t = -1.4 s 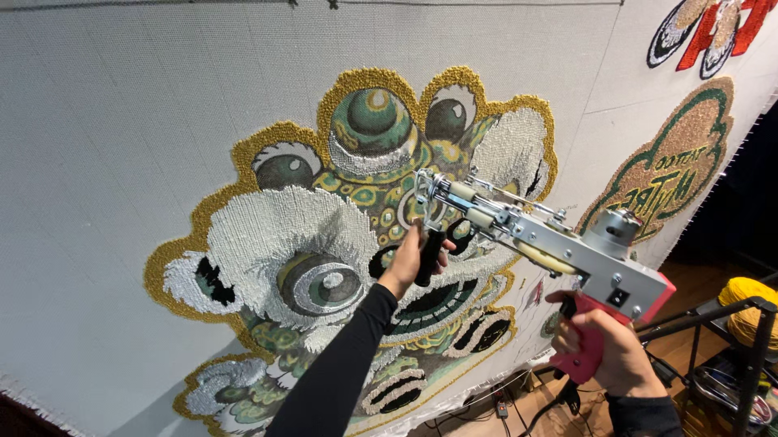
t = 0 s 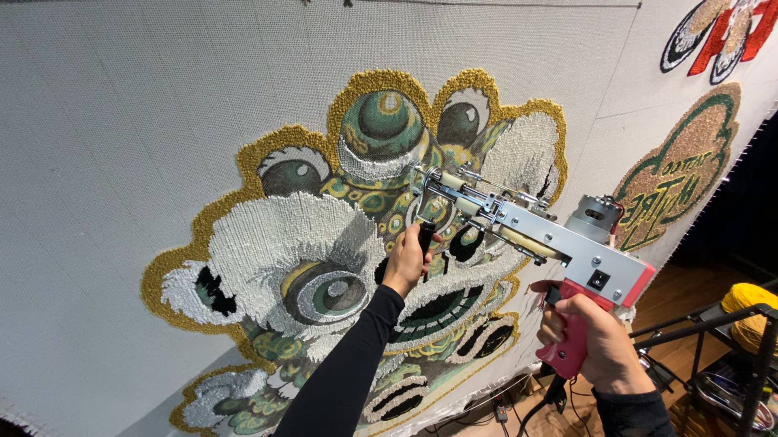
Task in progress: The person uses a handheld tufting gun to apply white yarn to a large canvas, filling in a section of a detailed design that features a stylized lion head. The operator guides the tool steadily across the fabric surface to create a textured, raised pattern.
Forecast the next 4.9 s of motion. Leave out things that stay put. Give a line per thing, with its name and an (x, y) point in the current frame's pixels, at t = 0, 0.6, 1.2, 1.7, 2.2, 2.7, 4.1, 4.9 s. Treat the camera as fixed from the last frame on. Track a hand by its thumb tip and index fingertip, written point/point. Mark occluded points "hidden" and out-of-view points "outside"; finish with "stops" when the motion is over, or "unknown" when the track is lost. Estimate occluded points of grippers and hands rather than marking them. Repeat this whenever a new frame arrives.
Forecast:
pink and silver tufting gun: (559, 245) (541, 230) (570, 241) (560, 238) (563, 237) (556, 226) (490, 219) (492, 219)
left hand: (413, 223)/(438, 242) (404, 218)/(429, 237) (419, 232)/(443, 250) (411, 235)/(433, 251) (414, 232)/(436, 248) (411, 225)/(432, 243) (379, 217)/(362, 205) (386, 210)/(365, 202)
right hand: (562, 299)/(547, 301) (548, 284)/(525, 281) (585, 306)/(587, 319) (574, 297)/(577, 311) (575, 300)/(573, 307) (568, 289)/(539, 283) (479, 270)/(468, 266) (482, 270)/(472, 266)

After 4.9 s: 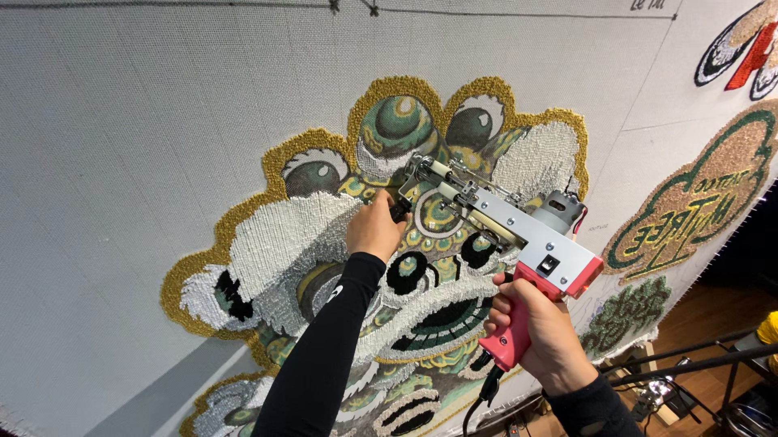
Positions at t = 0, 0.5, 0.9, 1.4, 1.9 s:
right hand: (507, 284)/(496, 280) (507, 288)/(495, 283) (502, 300)/(493, 288) (502, 298)/(501, 292) (509, 301)/(508, 295)

